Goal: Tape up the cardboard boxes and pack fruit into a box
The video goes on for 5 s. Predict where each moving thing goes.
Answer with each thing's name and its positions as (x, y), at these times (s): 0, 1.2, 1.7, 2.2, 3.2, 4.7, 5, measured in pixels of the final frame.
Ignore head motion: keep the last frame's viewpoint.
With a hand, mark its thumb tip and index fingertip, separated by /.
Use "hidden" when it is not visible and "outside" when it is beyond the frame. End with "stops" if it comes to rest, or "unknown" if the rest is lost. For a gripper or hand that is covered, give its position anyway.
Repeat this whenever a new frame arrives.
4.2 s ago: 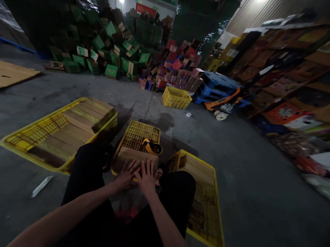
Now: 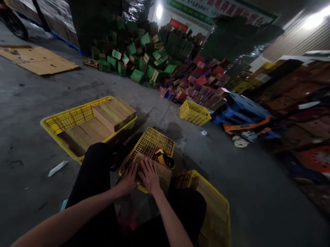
left hand: (138, 181)/(137, 164) (160, 195)/(168, 189) (168, 183)/(174, 180) (159, 198)/(169, 191) (141, 182)/(145, 171) (144, 172)/(146, 163) (143, 173)/(144, 162)
right hand: (140, 172)/(142, 161) (166, 190)/(166, 184) unknown

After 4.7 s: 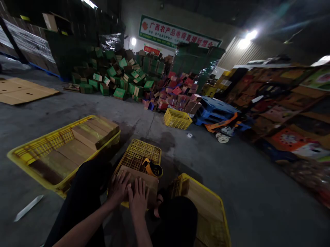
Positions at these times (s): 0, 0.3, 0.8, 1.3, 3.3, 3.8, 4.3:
left hand: (128, 184)/(130, 174) (127, 185)/(127, 173) (127, 189)/(132, 178) (124, 181)/(122, 169) (122, 178)/(118, 171) (126, 178)/(130, 172) (125, 193)/(131, 176)
right hand: (131, 188)/(136, 179) (137, 189)/(145, 181) (127, 187)/(134, 177) (132, 187)/(140, 178) (152, 193)/(156, 188) (127, 189)/(135, 174) (134, 198)/(133, 183)

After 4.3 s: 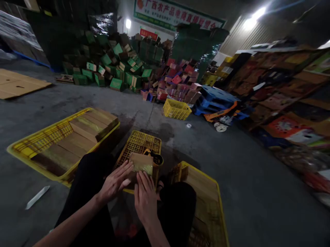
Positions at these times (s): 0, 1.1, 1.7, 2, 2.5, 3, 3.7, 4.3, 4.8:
left hand: (130, 181)/(134, 166) (144, 175)/(148, 165) (132, 175)/(136, 162) (132, 176)/(133, 161) (129, 178)/(132, 163) (145, 181)/(151, 168) (145, 182)/(151, 169) (131, 186)/(137, 173) (130, 184)/(135, 171)
right hand: (138, 185)/(136, 172) (149, 172)/(147, 163) (150, 175)/(152, 164) (144, 171)/(145, 161) (138, 182)/(138, 169) (153, 178)/(150, 170) (150, 183)/(149, 172) (147, 185)/(147, 174) (138, 180)/(138, 168)

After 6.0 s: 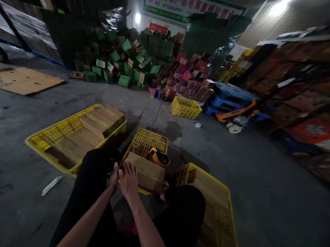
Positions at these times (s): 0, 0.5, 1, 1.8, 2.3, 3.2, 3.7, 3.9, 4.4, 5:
right hand: (122, 171)/(124, 163) (127, 165)/(129, 157) (139, 173)/(140, 165) (154, 180)/(156, 172) (151, 183)/(156, 175) (150, 191)/(153, 182) (152, 189)/(156, 180) (156, 180)/(160, 174) (161, 187)/(161, 182) (162, 181)/(161, 176)

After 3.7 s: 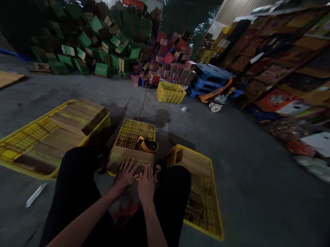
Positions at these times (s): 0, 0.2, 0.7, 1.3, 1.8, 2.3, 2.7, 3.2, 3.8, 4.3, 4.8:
left hand: (137, 174)/(139, 164) (135, 174)/(138, 164) (137, 175)/(138, 164) (143, 179)/(147, 166) (144, 179)/(149, 163) (128, 173)/(124, 157) (117, 164)/(114, 154) (109, 157)/(112, 153) (107, 155)/(112, 152) (116, 160)/(115, 153) (127, 171)/(123, 160)
right hand: (143, 174)/(146, 165) (146, 165)/(150, 158) (151, 170)/(151, 166) (152, 164)/(152, 160) (152, 164)/(151, 162) (153, 163)/(150, 162) (145, 167)/(149, 160) (128, 162)/(133, 155) (113, 160)/(113, 150) (121, 171)/(122, 160) (144, 174)/(148, 167)

